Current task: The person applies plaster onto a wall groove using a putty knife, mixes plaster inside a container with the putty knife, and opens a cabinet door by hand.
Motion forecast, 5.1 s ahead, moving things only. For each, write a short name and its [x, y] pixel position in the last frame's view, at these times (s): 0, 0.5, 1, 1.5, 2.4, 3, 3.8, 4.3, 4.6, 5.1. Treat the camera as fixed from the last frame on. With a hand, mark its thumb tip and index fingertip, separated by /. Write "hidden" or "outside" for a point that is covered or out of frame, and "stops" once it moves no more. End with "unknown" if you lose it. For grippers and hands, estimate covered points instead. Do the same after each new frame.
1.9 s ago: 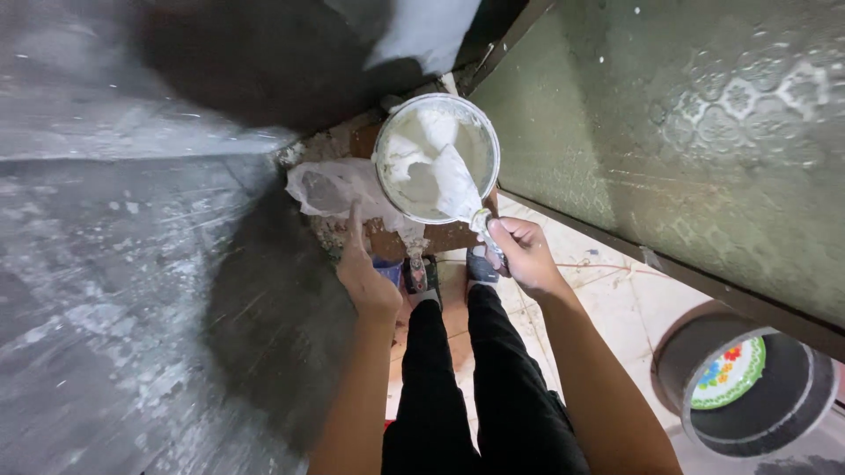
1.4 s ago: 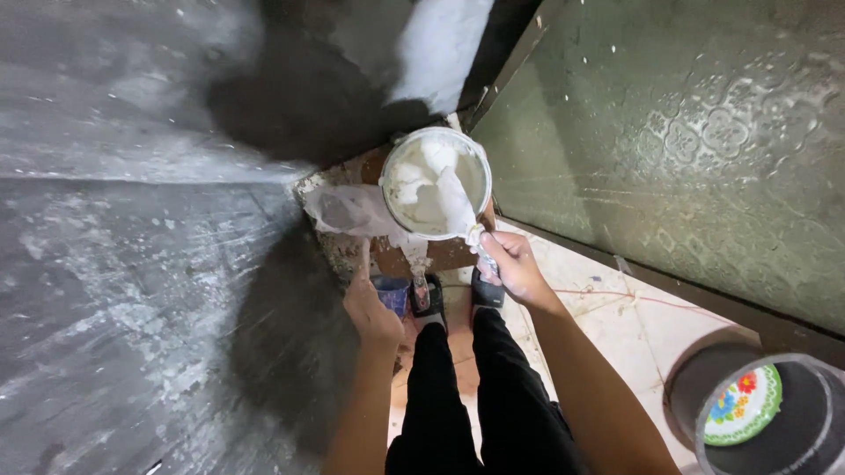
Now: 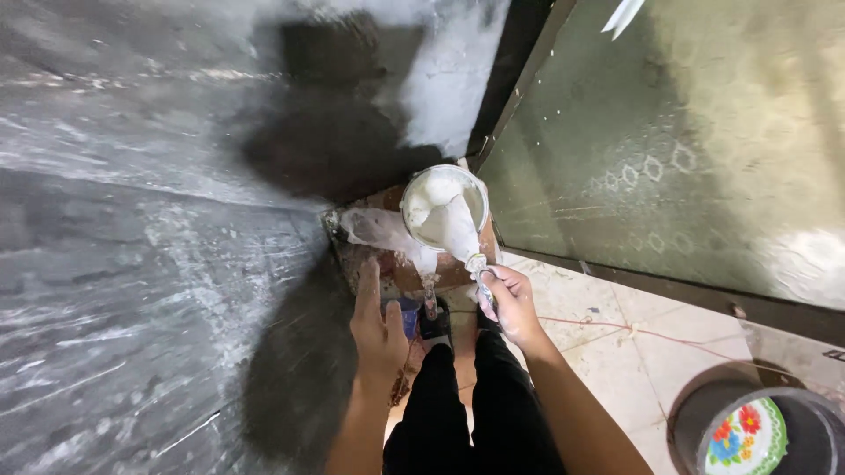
putty knife with metal blade: [471, 255] [481, 284] [451, 330] [351, 433] outside outside hidden hidden hidden hidden
left hand: [391, 300]/[374, 265] [383, 368]/[353, 319] outside outside unknown
right hand: [487, 273]/[475, 283] [502, 309]/[486, 320] [498, 368]/[476, 368] [418, 463]/[399, 463] outside outside unknown

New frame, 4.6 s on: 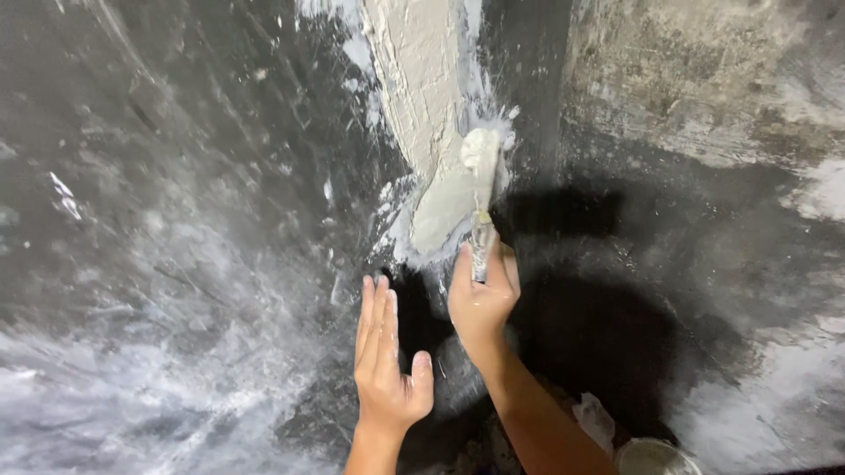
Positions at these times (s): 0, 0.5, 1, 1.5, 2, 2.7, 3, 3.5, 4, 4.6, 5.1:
putty knife with metal blade: [482, 208] [451, 221] [445, 216] [452, 200] [454, 195] [455, 214] [459, 191] [451, 193] [450, 204] [462, 221] [467, 214]
left hand: [421, 345]/[388, 290] [407, 330]/[376, 281] [405, 327]/[377, 278] [416, 321]/[386, 273] [422, 302]/[390, 253] [401, 312]/[370, 261] [403, 309]/[374, 260] [400, 313]/[371, 264] [399, 317]/[370, 268] stops
right hand: [469, 246]/[487, 225] [452, 267]/[463, 241] [446, 251]/[453, 230] [457, 233]/[461, 210] [450, 232]/[465, 200] [452, 244]/[465, 217] [454, 223]/[469, 196] [443, 224]/[462, 196] [442, 238]/[458, 210] [455, 256]/[473, 231] [459, 247]/[477, 220]

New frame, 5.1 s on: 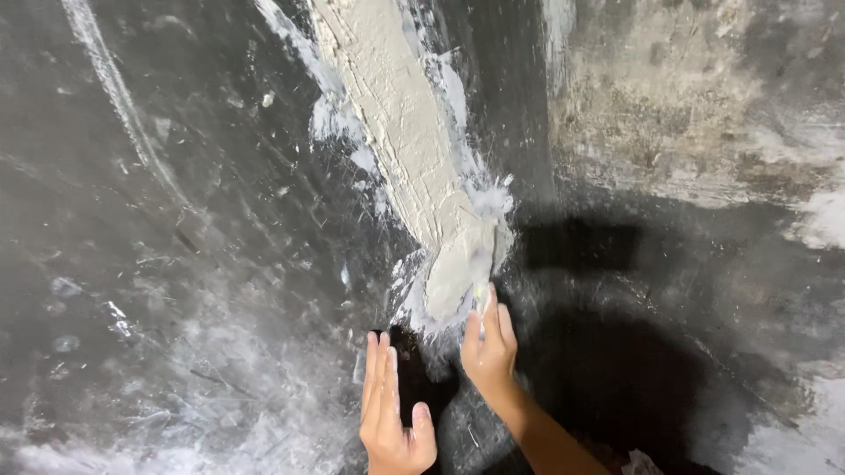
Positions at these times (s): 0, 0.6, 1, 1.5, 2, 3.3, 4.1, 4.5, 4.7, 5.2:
putty knife with metal blade: [479, 280] [465, 262] [465, 276] [467, 270] [465, 269] [475, 278] [456, 245] [458, 236] [461, 262] [468, 271]
left hand: [418, 395]/[388, 347] [418, 400]/[387, 351] [420, 402]/[386, 352] [431, 396]/[401, 344] [429, 389]/[394, 336] [439, 394]/[407, 345] [430, 399]/[397, 350] [426, 399]/[396, 349] [426, 396]/[396, 346] [433, 391]/[402, 340]
right hand: [475, 312]/[489, 284] [468, 296]/[477, 269] [466, 308]/[476, 278] [472, 306]/[479, 277] [470, 303]/[479, 275] [475, 309]/[486, 281] [459, 282]/[467, 253] [462, 275]/[471, 246] [461, 293]/[471, 265] [467, 301]/[478, 273]

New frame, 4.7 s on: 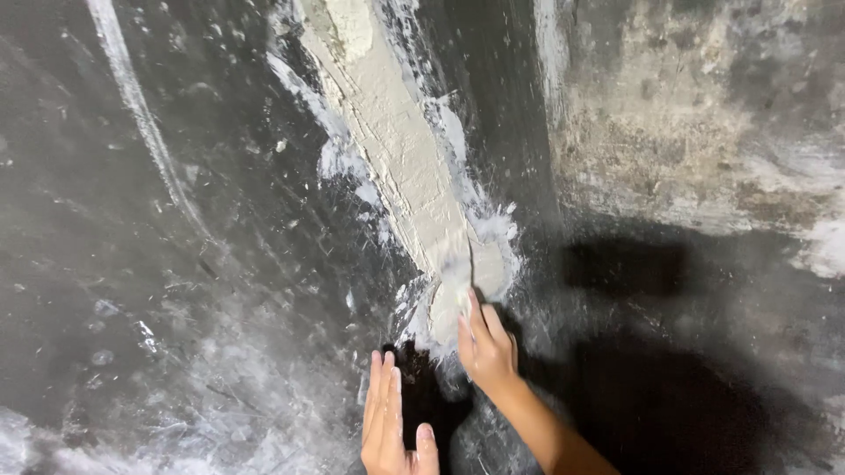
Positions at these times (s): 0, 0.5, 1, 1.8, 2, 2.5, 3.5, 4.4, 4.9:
putty knife with metal blade: [461, 286] [468, 295] [476, 303] [450, 295] [470, 311] [467, 287] [460, 278] [486, 282] [478, 292]
left hand: [421, 415]/[393, 366] [427, 411]/[398, 361] [426, 407]/[398, 358] [421, 401]/[391, 351] [418, 407]/[388, 356] [421, 406]/[392, 356] [424, 396]/[396, 350] [419, 410]/[389, 363] [420, 410]/[391, 363]
right hand: [461, 317]/[470, 290] [468, 325]/[477, 297] [478, 332]/[488, 305] [455, 326]/[461, 300] [474, 341]/[481, 313] [474, 313]/[479, 289] [465, 312]/[473, 285] [486, 313]/[491, 280] [484, 325]/[493, 295]

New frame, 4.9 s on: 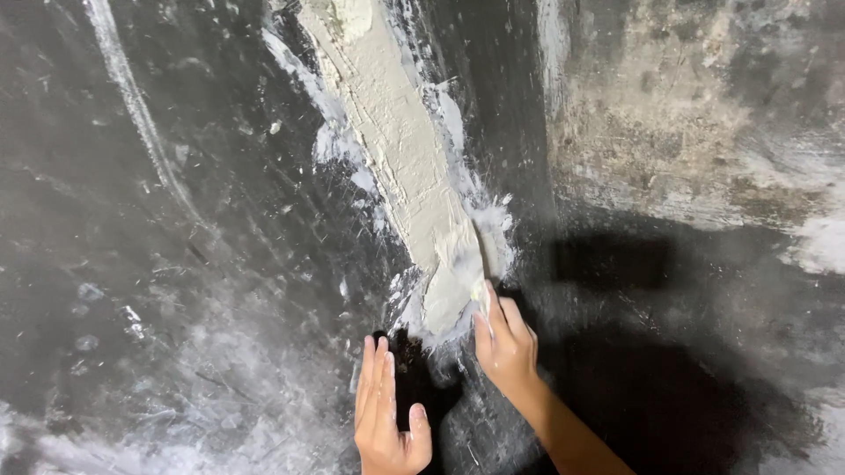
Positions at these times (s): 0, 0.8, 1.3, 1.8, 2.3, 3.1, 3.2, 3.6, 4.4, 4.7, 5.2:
putty knife with metal blade: [473, 281] [465, 297] [473, 294] [495, 294] [461, 319] [447, 282] [447, 271] [437, 231] [475, 279] [456, 285] [451, 283]
left hand: [414, 398]/[385, 352] [417, 393]/[392, 346] [418, 407]/[390, 358] [420, 412]/[392, 363] [419, 420]/[390, 371] [410, 417]/[380, 369] [411, 419]/[380, 369] [401, 415]/[372, 367] [418, 404]/[390, 354] [418, 406]/[387, 358] [424, 407]/[395, 360]
right hand: [478, 314]/[487, 284] [469, 323]/[476, 296] [478, 320]/[485, 294] [499, 322]/[505, 293] [479, 341]/[463, 346] [467, 303]/[447, 290] [465, 294]/[447, 279] [454, 253]/[435, 241] [477, 308]/[485, 283] [462, 317]/[467, 294] [464, 315]/[466, 291]

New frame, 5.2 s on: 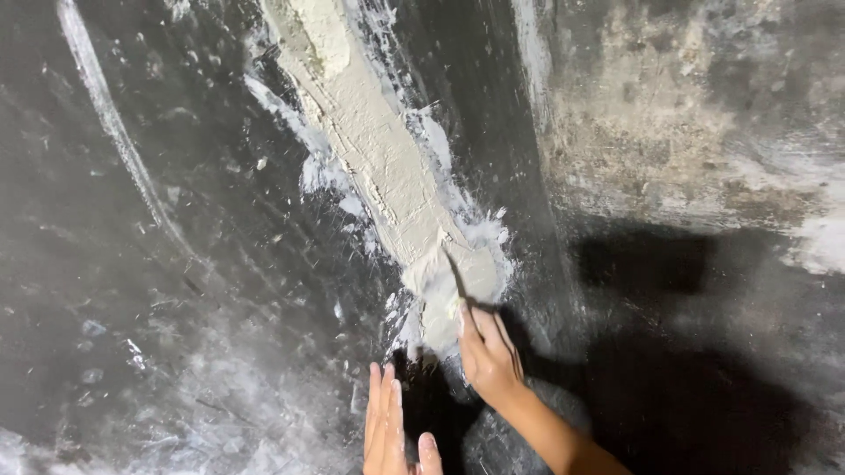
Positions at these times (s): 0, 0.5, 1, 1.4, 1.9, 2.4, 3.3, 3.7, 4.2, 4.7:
putty knife with metal blade: [448, 300] [455, 318] [468, 326] [468, 332] [470, 308] [466, 286] [446, 300] [457, 301] [449, 328] [479, 343]
left hand: [420, 425]/[390, 378] [429, 422]/[396, 375] [430, 421]/[398, 375] [435, 423]/[405, 377] [440, 432]/[409, 387] [426, 431]/[392, 382] [413, 428]/[383, 381] [405, 434]/[376, 387] [410, 439]/[384, 389] [410, 432]/[392, 388]
right hand: [462, 331]/[463, 307] [468, 345]/[470, 323] [477, 351]/[479, 326] [481, 352]/[481, 329] [482, 333]/[482, 309] [477, 320]/[482, 292] [450, 333]/[456, 307] [459, 336]/[465, 308] [453, 364]/[456, 330] [483, 377]/[492, 348]

